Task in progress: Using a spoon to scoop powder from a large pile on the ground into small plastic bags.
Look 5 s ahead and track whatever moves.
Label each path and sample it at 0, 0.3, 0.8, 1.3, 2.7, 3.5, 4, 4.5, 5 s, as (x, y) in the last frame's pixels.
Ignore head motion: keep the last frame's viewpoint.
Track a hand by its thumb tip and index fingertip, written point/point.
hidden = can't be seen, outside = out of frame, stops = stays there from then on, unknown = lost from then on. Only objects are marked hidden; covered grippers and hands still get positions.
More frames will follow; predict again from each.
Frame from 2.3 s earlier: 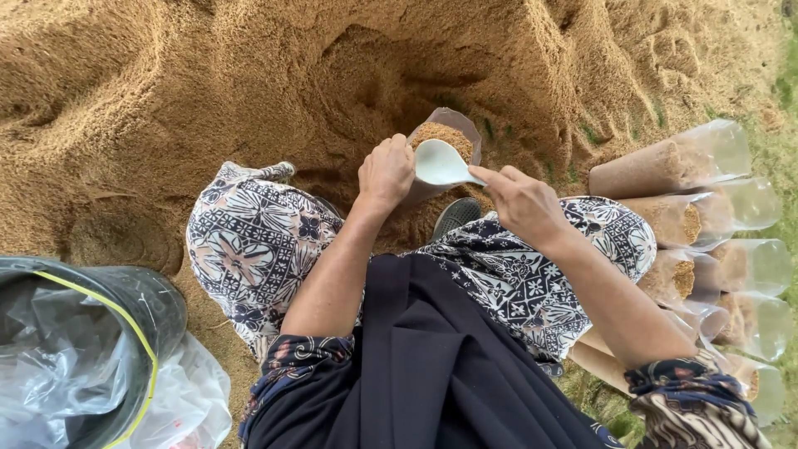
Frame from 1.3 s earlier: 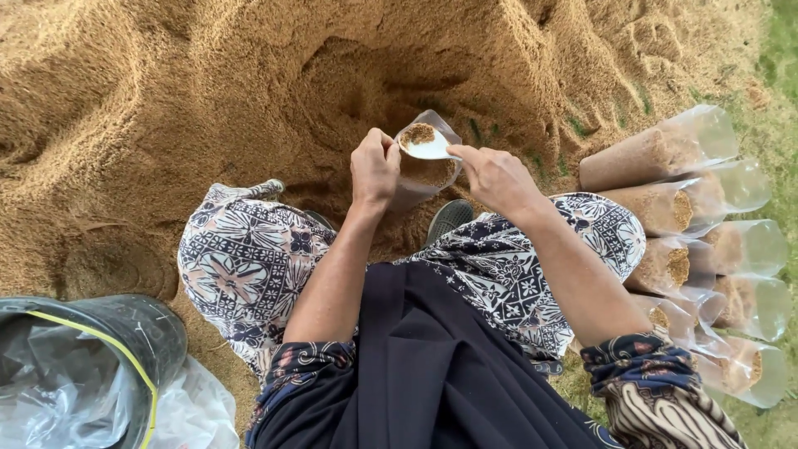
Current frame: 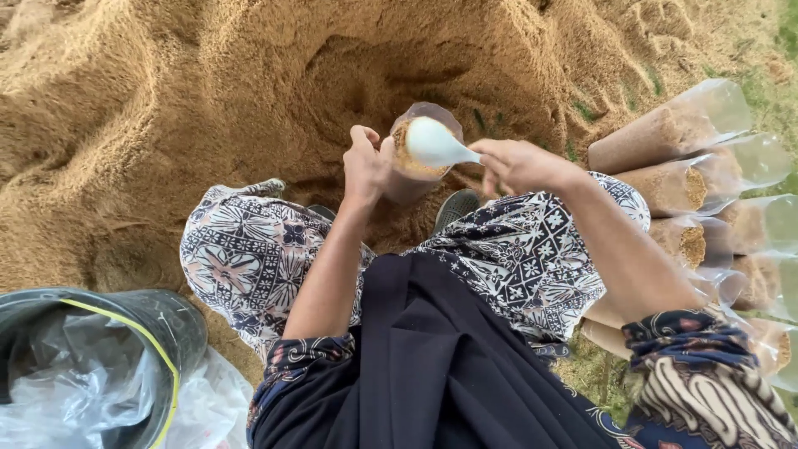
white plastic spoon: (444, 146) (462, 58) (436, 89) (443, 97) (407, 158) (438, 135) (432, 101) (446, 122) (532, 107)
clear plastic bag full of powder: (419, 156) (417, 155) (400, 157) (411, 162) (401, 148) (400, 156) (378, 152) (366, 143) (416, 127)
left hand: (390, 141)/(375, 140) (414, 165)/(392, 182) (369, 151)/(366, 159) (394, 167)/(385, 168) (381, 157)/(381, 166) (382, 159)/(379, 169) (385, 151)/(365, 162) (385, 137)/(376, 154) (448, 95)/(434, 106)
right hand: (484, 157)/(464, 156) (471, 97)/(469, 96) (435, 143)/(440, 142) (440, 144)/(443, 141) (435, 160)/(425, 166) (472, 144)/(465, 144) (453, 126)/(460, 121) (474, 153)/(467, 146) (530, 146)/(527, 126)

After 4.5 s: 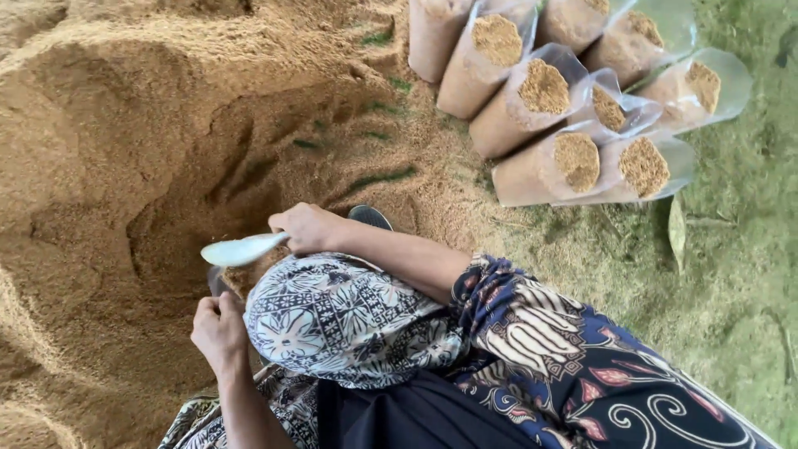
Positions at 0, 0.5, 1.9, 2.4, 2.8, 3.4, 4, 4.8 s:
white plastic spoon: (246, 248) (282, 184) (652, 192) (690, 144) (519, 168) (265, 235) (283, 244) (123, 333)
clear plastic bag full of powder: (243, 274) (257, 234) (567, 203) (565, 215) (565, 215) hidden hidden hidden
left hand: (224, 296)/(234, 311) (216, 242)/(219, 256) (218, 281)/(217, 297) (209, 328)/(207, 336) (202, 361)/(208, 352) outside outside outside
right hand: (295, 241)/(285, 240) (318, 206)/(297, 198) (634, 206)/(632, 195) (673, 172)/(674, 170) (450, 142)/(442, 139) (287, 215)/(274, 223) (302, 224)/(292, 234) (175, 358)/(162, 353)

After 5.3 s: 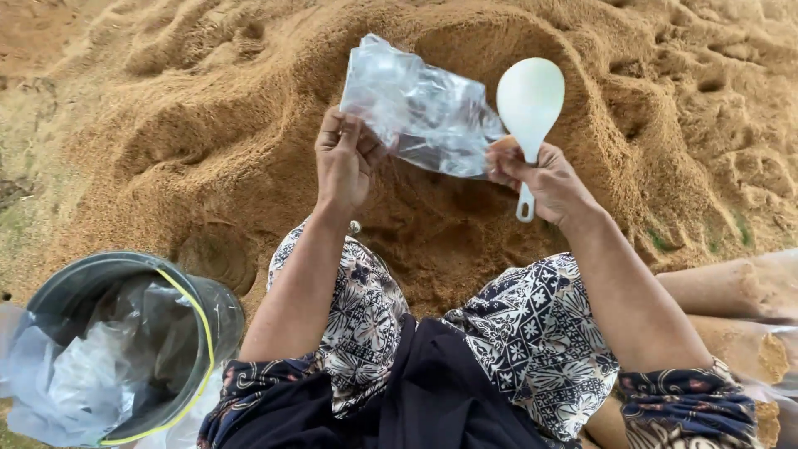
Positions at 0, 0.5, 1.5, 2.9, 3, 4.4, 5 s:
white plastic spoon: (530, 122) (518, 140) (631, 110) outside outside (445, 96) (445, 96)
clear plastic bag: (418, 110) (447, 160) (478, 146) (399, 158) (401, 156) (440, 127) (476, 162)
left hand: (349, 114)/(350, 121) (377, 124)/(422, 134) (372, 154)/(366, 154) (404, 158)/(407, 161) (398, 168)/(410, 160) (357, 123)/(363, 124) (354, 141)/(356, 141)
right hand: (503, 159)/(497, 149) (523, 170)/(508, 169) (602, 131)/(595, 131) (505, 25)/(503, 23) (487, 22)/(489, 20) (534, 163)/(530, 158) (621, 172)/(592, 178)

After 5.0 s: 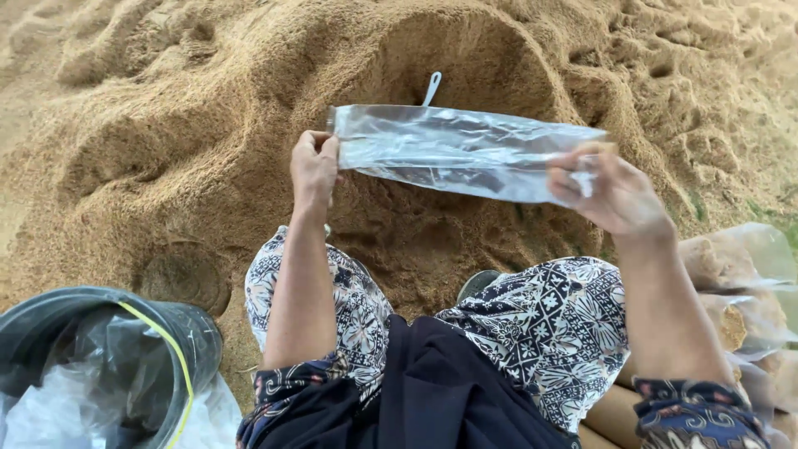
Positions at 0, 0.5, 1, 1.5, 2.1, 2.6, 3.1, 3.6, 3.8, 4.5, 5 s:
clear plastic bag: (464, 152) (495, 226) (456, 242) (503, 227) (484, 245) (494, 223) (469, 206) (452, 211) (447, 210) (452, 228) (467, 218)
left hand: (335, 141)/(336, 141) (369, 147)/(382, 135) (379, 152)/(386, 130) (398, 158)/(398, 143) (392, 185)/(414, 159) (404, 201)/(413, 191) (404, 241)/(385, 222) (442, 214)/(432, 193) (438, 216)/(430, 182) (434, 215)/(440, 208) (436, 209)/(444, 207)
right hand: (606, 150)/(581, 158) (522, 215)/(483, 196) (472, 213)/(438, 192) (428, 211)/(404, 183) (445, 192)/(425, 184) (433, 207)/(416, 197) (493, 193)/(483, 188) (458, 241)/(455, 244) (458, 240)/(456, 243) (426, 247)/(434, 254) (448, 236)/(453, 243)

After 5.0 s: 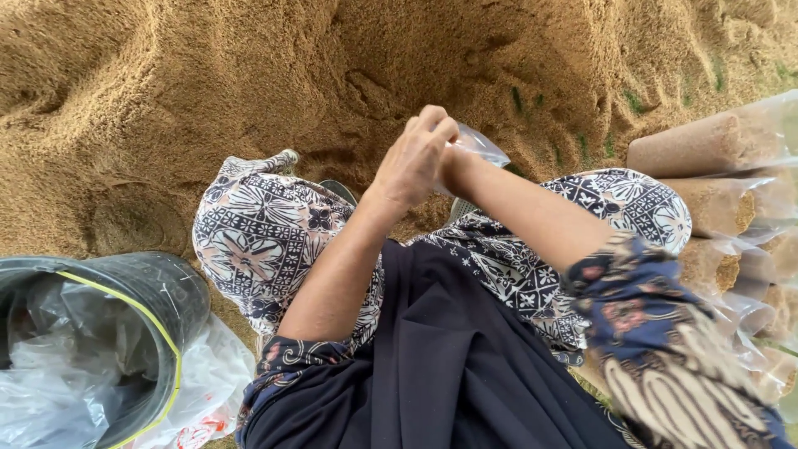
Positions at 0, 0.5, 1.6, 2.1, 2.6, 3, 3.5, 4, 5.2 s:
white plastic spoon: outside outside outside outside outside (434, 30) (495, 113) (442, 104) (438, 108)
clear plastic bag: (471, 150) (449, 157) (438, 146) (421, 155) (402, 108) (405, 113) (414, 121) (417, 108) (417, 123)
left hand: (436, 145)/(447, 142) (410, 139)/(435, 121) (396, 139)/(413, 129) (398, 144)/(409, 119) (387, 104)/(388, 84) (380, 116)/(380, 87) (384, 127)/(379, 89) (381, 111)/(380, 78) (389, 122)/(389, 88)
right hand: (447, 169)/(453, 176) (501, 175)/(466, 171) (483, 141)/(473, 142) outside outside (451, 63)/(448, 50) (473, 144)/(484, 126) (444, 111)/(440, 97) (501, 128)/(471, 116)

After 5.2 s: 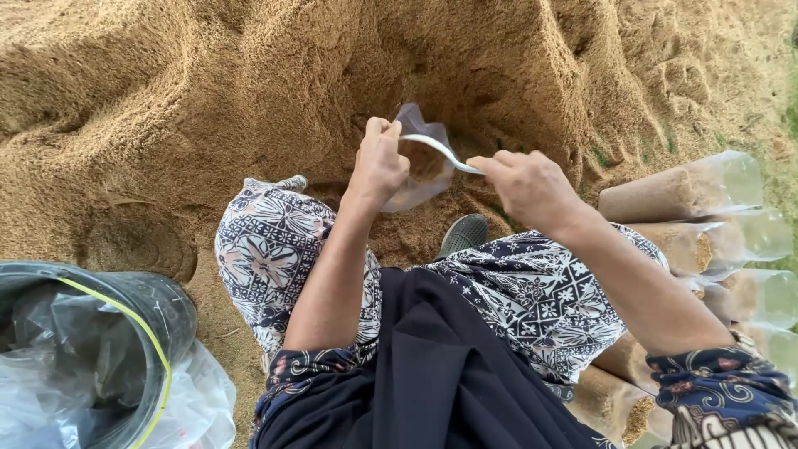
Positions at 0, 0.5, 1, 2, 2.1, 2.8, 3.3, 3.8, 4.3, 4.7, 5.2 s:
white plastic spoon: (439, 148) (501, 76) (474, 109) (460, 93) (464, 100) (470, 81) (488, 133) (422, 128) (447, 91) (454, 122) (455, 101)
clear plastic bag: (419, 160) (417, 156) (430, 139) (420, 158) (421, 161) (419, 161) (420, 150) (408, 138) (419, 152) (419, 164) (416, 158)
right hand: (498, 170)/(471, 158) (533, 115)/(523, 104) (477, 143)/(480, 125) (498, 130)/(482, 103) (508, 136)/(488, 111) (527, 106)/(511, 103) (498, 161)/(498, 145) (426, 138)/(425, 127) (476, 118)/(464, 99) (503, 143)/(482, 129) (520, 108)/(510, 117)

